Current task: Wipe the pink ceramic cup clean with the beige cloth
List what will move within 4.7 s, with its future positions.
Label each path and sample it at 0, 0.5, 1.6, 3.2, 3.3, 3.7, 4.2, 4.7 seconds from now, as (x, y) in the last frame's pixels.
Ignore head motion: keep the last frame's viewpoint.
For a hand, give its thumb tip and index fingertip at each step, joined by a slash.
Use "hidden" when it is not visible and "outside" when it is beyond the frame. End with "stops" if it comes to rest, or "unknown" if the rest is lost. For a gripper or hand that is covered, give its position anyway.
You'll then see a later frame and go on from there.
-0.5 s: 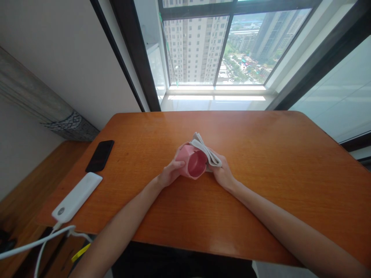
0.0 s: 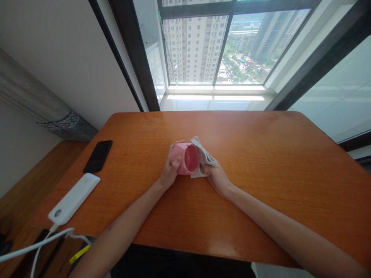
pink faceted ceramic cup: (185, 158) (180, 163) (181, 157) hidden hidden hidden (181, 175) (169, 156)
beige cloth: (203, 158) (196, 174) (188, 186) (175, 177) (176, 180) (177, 175) (190, 161) (192, 165)
left hand: (181, 155)/(183, 143) (174, 162)/(179, 147) (177, 153)/(179, 144) (190, 174)/(187, 158) (194, 180)/(186, 161) (197, 173)/(190, 153) (172, 150)/(190, 149) (156, 143)/(172, 141)
right hand: (204, 172)/(197, 163) (199, 182)/(191, 170) (202, 190)/(195, 180) (184, 191)/(167, 181) (183, 190)/(167, 180) (185, 187)/(173, 168) (197, 170)/(188, 152) (193, 167)/(186, 159)

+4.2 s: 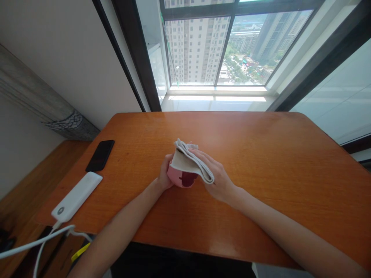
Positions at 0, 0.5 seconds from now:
pink faceted ceramic cup: (182, 175) (170, 156)
left hand: (174, 149)/(191, 149) (157, 143)/(173, 141)

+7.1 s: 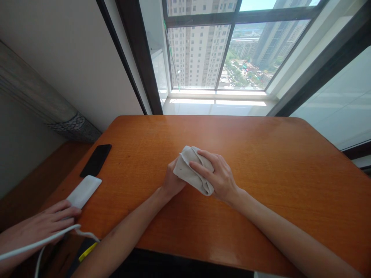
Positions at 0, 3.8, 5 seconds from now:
right hand: (199, 174)/(189, 164) (193, 181)/(189, 165) (193, 182)/(184, 163)

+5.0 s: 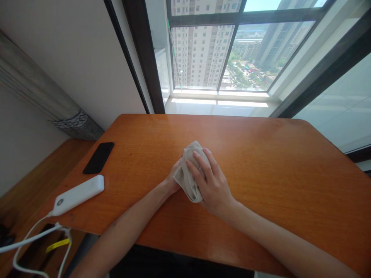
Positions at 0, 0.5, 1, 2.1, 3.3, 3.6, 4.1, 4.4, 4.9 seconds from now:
pink faceted ceramic cup: hidden (206, 190) hidden hidden hidden hidden (210, 193) (205, 183) (197, 166)
beige cloth: (191, 171) (209, 168) (195, 172) (194, 173) (196, 171) (198, 172) (205, 180) (197, 169) (197, 170)
left hand: (196, 160)/(199, 156) (204, 176)/(205, 167) (193, 161)/(197, 158) (192, 158)/(197, 158) unknown
right hand: (195, 181)/(187, 162) (208, 163)/(200, 166) (196, 180)/(190, 159) (197, 181)/(190, 159) (197, 177)/(191, 158) (196, 178)/(197, 160) (209, 175)/(200, 179) (199, 170)/(192, 158) (201, 176)/(201, 156)

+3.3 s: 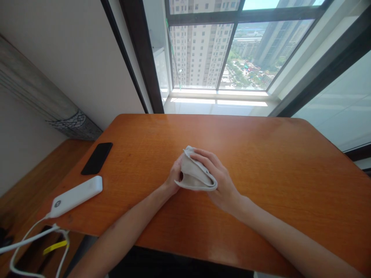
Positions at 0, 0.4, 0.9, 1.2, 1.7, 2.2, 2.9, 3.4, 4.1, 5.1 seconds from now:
pink faceted ceramic cup: hidden hidden (209, 193) (204, 182) (196, 166) (189, 151) (196, 162) (191, 157) (194, 155) (192, 155)
beige cloth: (195, 171) (197, 172) (204, 181) (196, 169) (196, 170) (189, 172) (210, 157) (208, 161) (230, 148) (213, 183)
right hand: (196, 177)/(190, 158) (195, 178)/(196, 160) (208, 175)/(199, 179) (198, 171)/(191, 158) (200, 176)/(200, 156) (194, 183)/(193, 163) (212, 157)/(201, 153) (209, 157)/(200, 153) (237, 145)/(234, 140) unknown

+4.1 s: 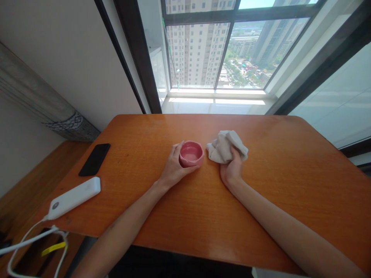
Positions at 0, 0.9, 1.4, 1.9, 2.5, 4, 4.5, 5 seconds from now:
beige cloth: (227, 147) (210, 183) (196, 213) (193, 223) (193, 229) (185, 216) (196, 214) (192, 205)
left hand: (198, 167)/(187, 142) (193, 160)/(193, 149) (180, 200)/(184, 202) (172, 212)/(174, 203) (181, 220)/(180, 220) (194, 270)/(203, 264) (183, 223)/(184, 217) (170, 202)/(170, 196)

